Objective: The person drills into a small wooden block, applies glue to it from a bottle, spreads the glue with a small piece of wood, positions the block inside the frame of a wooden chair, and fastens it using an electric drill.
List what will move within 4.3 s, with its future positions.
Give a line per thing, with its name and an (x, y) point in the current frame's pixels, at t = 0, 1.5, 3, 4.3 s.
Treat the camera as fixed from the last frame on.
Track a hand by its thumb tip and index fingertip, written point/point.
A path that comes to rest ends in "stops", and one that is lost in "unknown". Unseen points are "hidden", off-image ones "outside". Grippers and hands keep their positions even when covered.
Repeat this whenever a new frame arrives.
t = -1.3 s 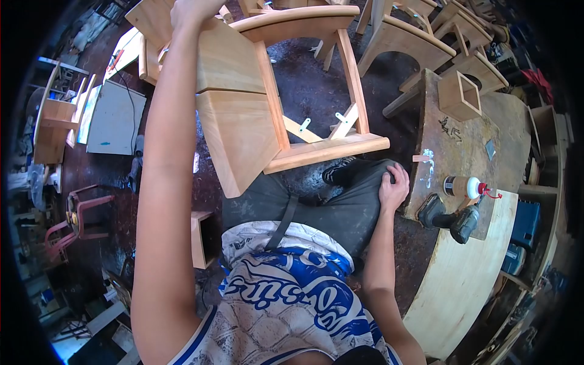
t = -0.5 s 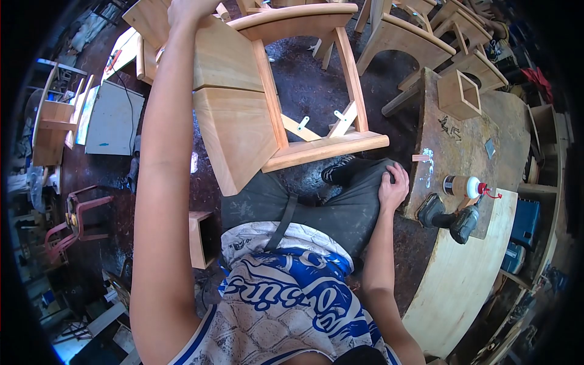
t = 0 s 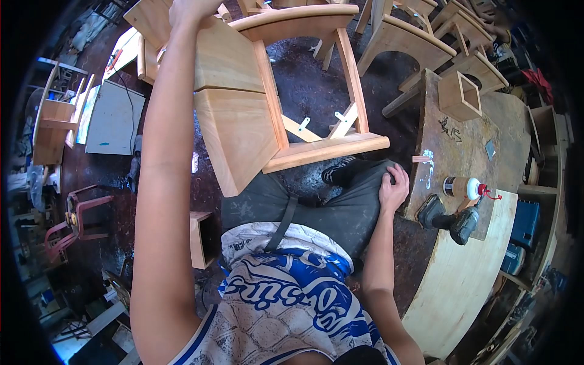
cordless electric drill: (452, 220) (452, 220) (346, 111) (341, 113)

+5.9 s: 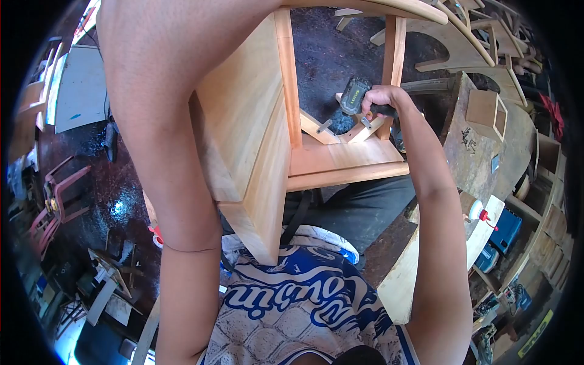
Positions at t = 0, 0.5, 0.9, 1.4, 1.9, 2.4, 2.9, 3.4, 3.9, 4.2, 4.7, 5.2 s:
cordless electric drill: (365, 102) (363, 101) (362, 102) (367, 105) (370, 106) (370, 107) (373, 109) (375, 110) (376, 110) (383, 113) (451, 237) (450, 237)
right hand: (365, 112)/(366, 113) (363, 113)/(364, 114) (362, 111)/(363, 111) (365, 114)/(368, 116) (371, 120)/(370, 121) (373, 120)/(370, 120) (374, 120)/(372, 120) (375, 122)/(372, 122) (377, 121)/(373, 119) (389, 126)/(382, 120) (441, 230)/(453, 226) (450, 226)/(454, 230)

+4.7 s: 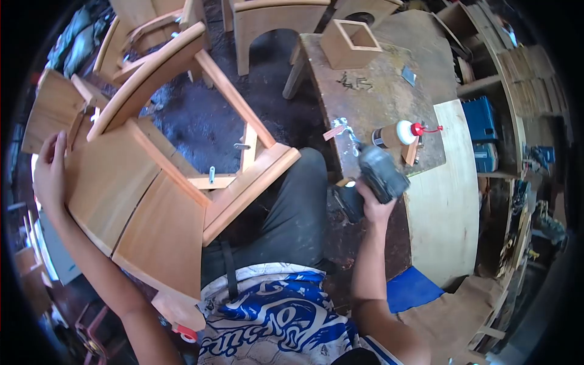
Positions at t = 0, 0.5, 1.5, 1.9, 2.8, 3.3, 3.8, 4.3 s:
wooden chair frame with backrest: (178, 169) (181, 164) (163, 181) hidden hidden hidden (163, 195) (136, 194)
cordless electric drill: (374, 181) (393, 178) stops
wooden-handled chisel: (418, 151) (418, 151) (448, 168) (305, 198) (233, 171) (264, 179) (425, 174) (416, 156)
right hand: (357, 183)/(370, 168) (383, 169)/(394, 168) (446, 174)/(442, 169) (318, 211)/(319, 187) (244, 171)/(251, 170) (280, 186)/(274, 175) (417, 173)/(419, 172) (415, 158)/(413, 154)

